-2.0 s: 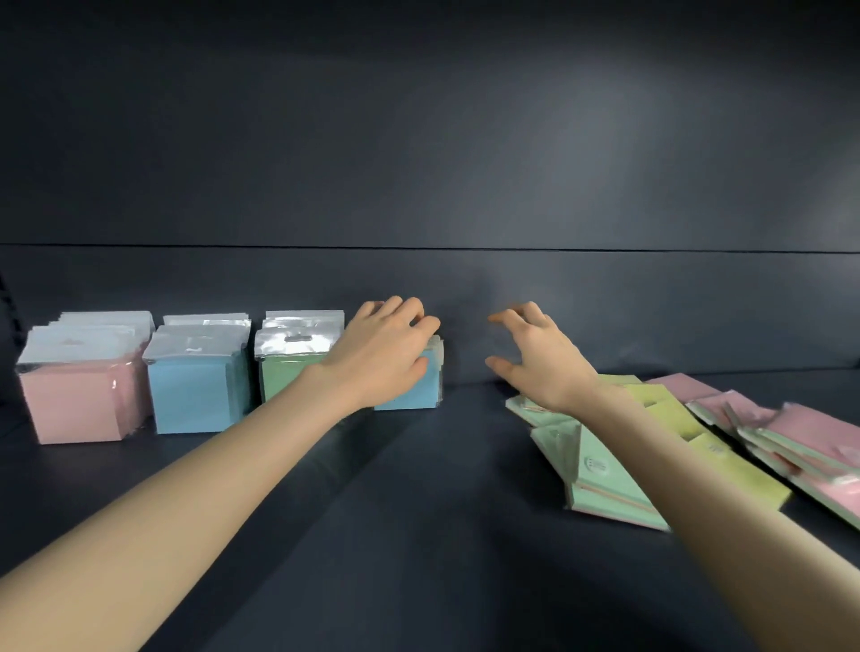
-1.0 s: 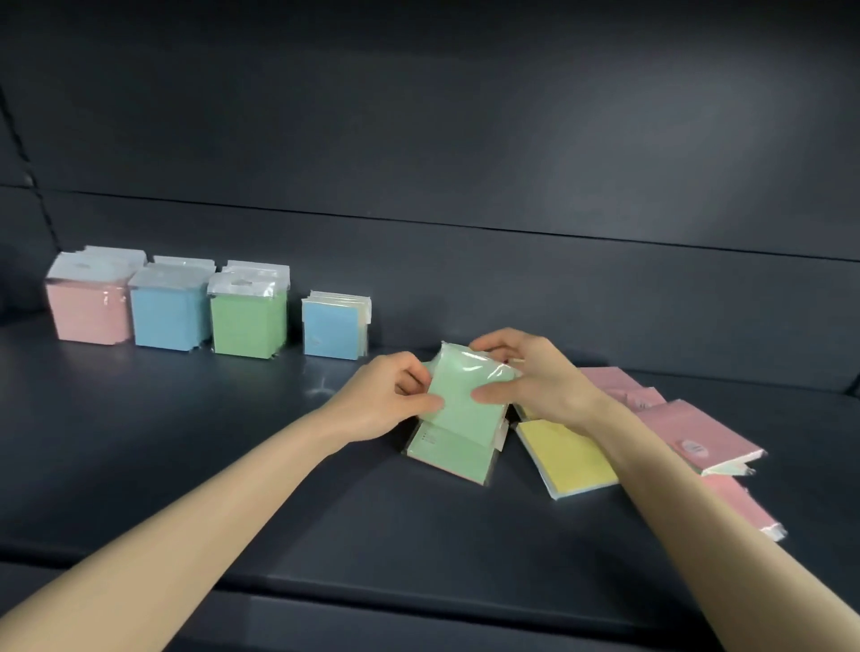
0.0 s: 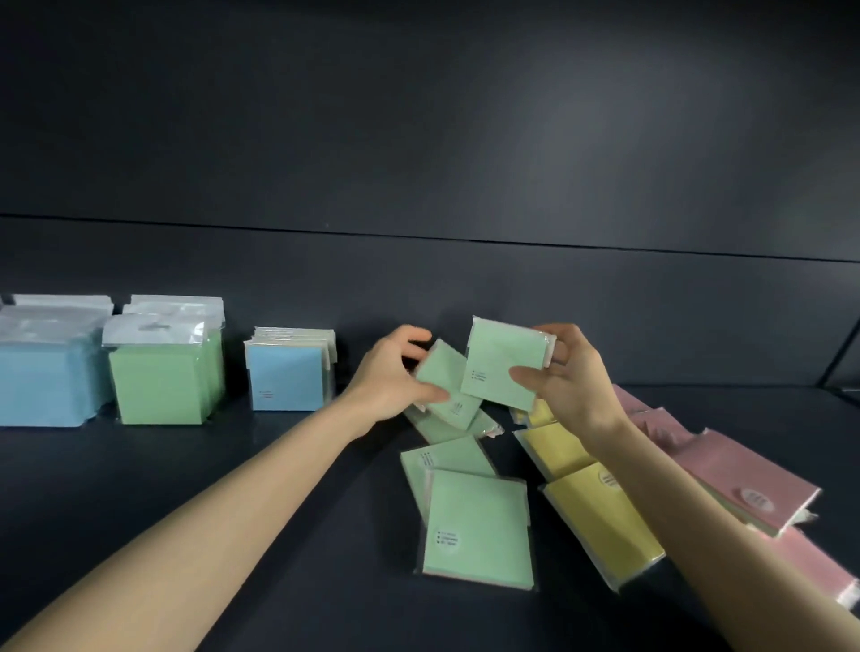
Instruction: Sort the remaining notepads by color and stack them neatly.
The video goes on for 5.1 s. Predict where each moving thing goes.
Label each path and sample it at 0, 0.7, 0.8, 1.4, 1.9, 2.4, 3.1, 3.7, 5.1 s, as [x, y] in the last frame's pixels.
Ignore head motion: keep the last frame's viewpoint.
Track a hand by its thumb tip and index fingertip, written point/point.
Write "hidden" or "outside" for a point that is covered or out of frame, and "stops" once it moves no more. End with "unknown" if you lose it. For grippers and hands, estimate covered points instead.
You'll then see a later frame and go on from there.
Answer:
green notepad: [507, 363] [468, 374] [472, 376] [509, 359] [493, 380] hidden hidden hidden hidden
green notepad: [446, 383] [425, 373] [428, 376] [467, 353] hidden hidden hidden hidden hidden
green notepad: [450, 425] [450, 425] [450, 425] [426, 404] [453, 374] [410, 388] [391, 372] [383, 374] [378, 369]
left hand: [451, 395]/[433, 334] [445, 361]/[449, 333] [445, 364]/[450, 340] [419, 403]/[423, 373] [438, 370]/[424, 351] [394, 373]/[397, 339] [378, 351]/[400, 322] [374, 352]/[391, 330] [371, 346]/[387, 326]
right hand: [512, 370]/[530, 335] [469, 369]/[482, 344] [471, 366]/[482, 348] [513, 346]/[524, 327] [481, 333]/[480, 344] [422, 381]/[437, 347] [416, 371]/[426, 322] [412, 376]/[415, 322] [417, 366]/[412, 325]

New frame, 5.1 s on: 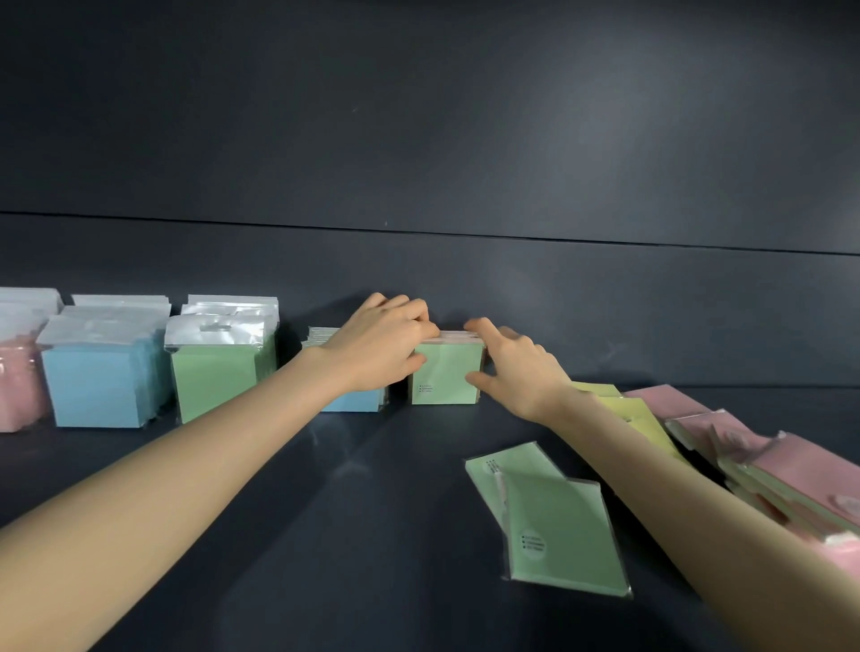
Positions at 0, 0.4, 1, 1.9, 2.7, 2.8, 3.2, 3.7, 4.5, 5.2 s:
green notepad: [507, 467] [507, 467] [501, 468] [425, 412] [453, 378] [448, 371] hidden hidden hidden hidden
green notepad: [563, 532] [563, 532] [563, 536] [529, 401] [452, 411] [446, 407] [450, 391] [452, 385] stops
left hand: [428, 347]/[441, 326] [437, 337]/[446, 309] [527, 481]/[469, 430] [422, 394]/[419, 389] [435, 407]/[424, 381] [425, 400]/[413, 351] [420, 389]/[419, 356] [417, 388]/[424, 348] [428, 377]/[439, 331] [455, 350]/[461, 312]
right hand: [473, 366]/[466, 325] [484, 360]/[489, 326] [555, 536]/[542, 468] [526, 401]/[535, 372] [463, 398]/[467, 357] [465, 407]/[466, 354] [490, 382]/[477, 347] [477, 391]/[477, 329] [474, 386]/[477, 322] [507, 362]/[510, 322]

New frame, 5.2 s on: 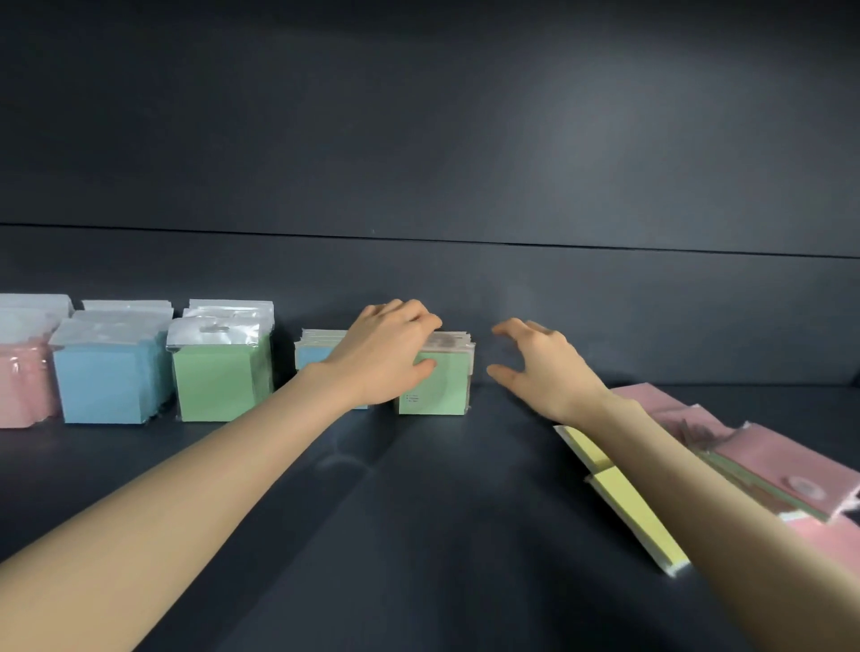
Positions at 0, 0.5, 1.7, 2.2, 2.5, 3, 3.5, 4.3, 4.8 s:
yellow notepad: [585, 448] [585, 448] [644, 356] [654, 342] [655, 337] [649, 335] [671, 338] hidden hidden
yellow notepad: [595, 406] [595, 406] [611, 421] [591, 392] [610, 376] [629, 369] [640, 357] [644, 356] hidden
yellow notepad: [577, 396] [577, 396] [577, 396] [577, 396] [577, 396] [577, 396] [579, 400] [607, 361] [573, 398]
left hand: [438, 348]/[445, 313] [591, 416]/[568, 392] [628, 420]/[558, 384] [586, 395]/[563, 346] [597, 360]/[568, 323] [617, 361]/[592, 354] [578, 417]/[562, 373] [578, 347]/[554, 318] [550, 391]/[547, 357]
right hand: [488, 359]/[492, 322] [621, 398]/[613, 374] [649, 359]/[658, 333] [656, 349]/[655, 326] [645, 336]/[636, 338] [631, 374]/[629, 359] [642, 357]/[641, 352] [628, 360]/[603, 348] [587, 407]/[577, 369]

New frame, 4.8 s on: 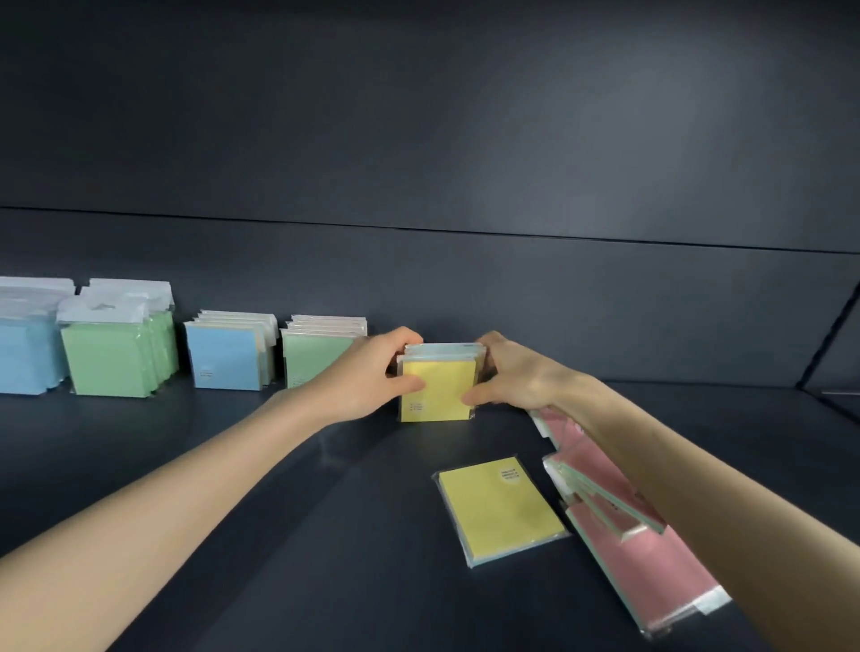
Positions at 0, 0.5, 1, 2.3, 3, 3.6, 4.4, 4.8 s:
yellow notepad: [438, 387] [429, 364] [419, 357] [413, 381] [413, 381] [413, 381] hidden hidden
yellow notepad: [500, 508] [500, 508] [500, 508] [503, 510] [440, 409] [431, 357] [426, 365] [424, 365]
left hand: [424, 380]/[429, 345] [428, 358]/[433, 315] [419, 351]/[425, 316] [484, 496]/[452, 461] [422, 416]/[411, 376] [411, 366]/[409, 340] [407, 345]/[419, 317] [411, 352]/[417, 317]
right hand: [464, 398]/[467, 359] [459, 372]/[460, 339] [465, 364]/[460, 334] [493, 486]/[477, 429] [452, 404]/[462, 377] [451, 381]/[465, 369] [450, 355]/[444, 316] [447, 365]/[446, 319]

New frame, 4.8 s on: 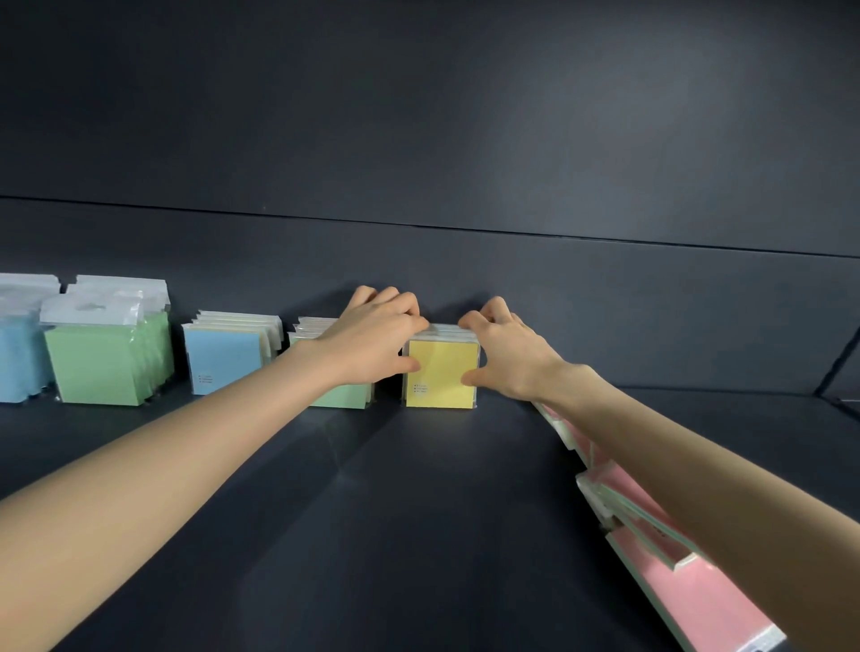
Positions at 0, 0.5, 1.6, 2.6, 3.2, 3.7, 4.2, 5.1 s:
pink notepad: hidden hidden [594, 423] [606, 409] [620, 379] [626, 382] [605, 395] [550, 363]
left hand: [427, 358]/[432, 321] [425, 358]/[428, 321] [501, 339]/[500, 308] [582, 398]/[572, 394] [574, 413]/[544, 373] [580, 416]/[559, 394] [585, 390]/[580, 351] [525, 338]/[531, 327]
right hand: [465, 372]/[462, 322] [460, 371]/[462, 326] [554, 352]/[555, 317] [620, 401]/[620, 391] [641, 356]/[640, 350] [636, 376]/[635, 359] [611, 385]/[615, 345] [573, 353]/[563, 329]

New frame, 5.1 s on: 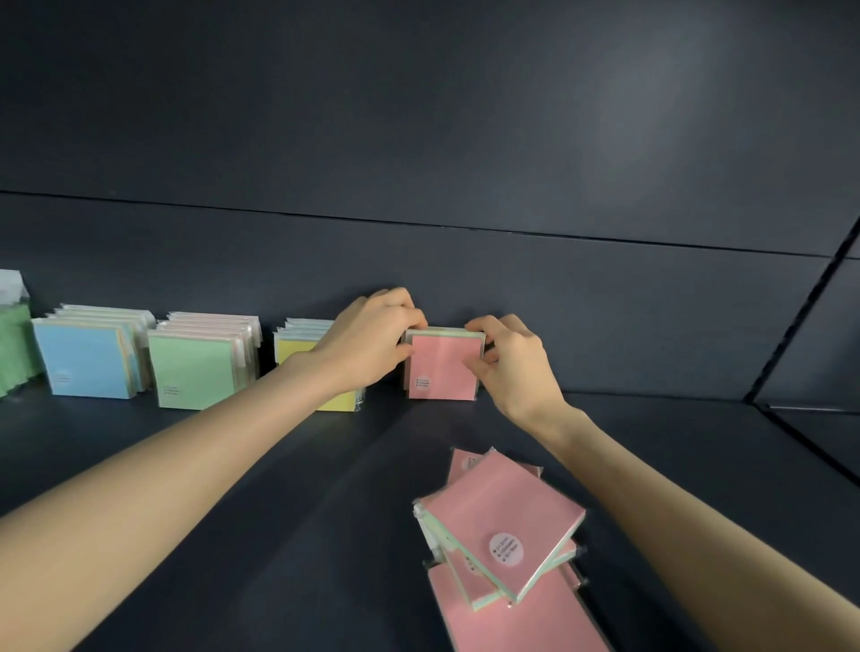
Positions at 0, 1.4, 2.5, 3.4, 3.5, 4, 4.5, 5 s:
pink notepad: [443, 366] [436, 350] [436, 350] [436, 350] [436, 350] [436, 350] hidden hidden
pink notepad: [504, 522] [504, 522] [547, 487] [440, 395] [442, 380] [439, 385] [431, 379] [431, 376]
pink notepad: [477, 581] [477, 581] [469, 531] [396, 384] [398, 376] hidden hidden hidden
left hand: [415, 338]/[426, 325] [451, 412]/[446, 404] [442, 548]/[415, 469] [411, 387]/[404, 362] [404, 370]/[405, 351] [419, 365]/[423, 324] [415, 372]/[420, 328] [395, 372]/[401, 340]
right hand: [472, 355]/[464, 329] [493, 437]/[499, 416] [556, 491]/[558, 424] [460, 387]/[460, 352] [459, 376]/[460, 346] [472, 381]/[460, 342] [458, 398]/[459, 328] [458, 390]/[459, 328]

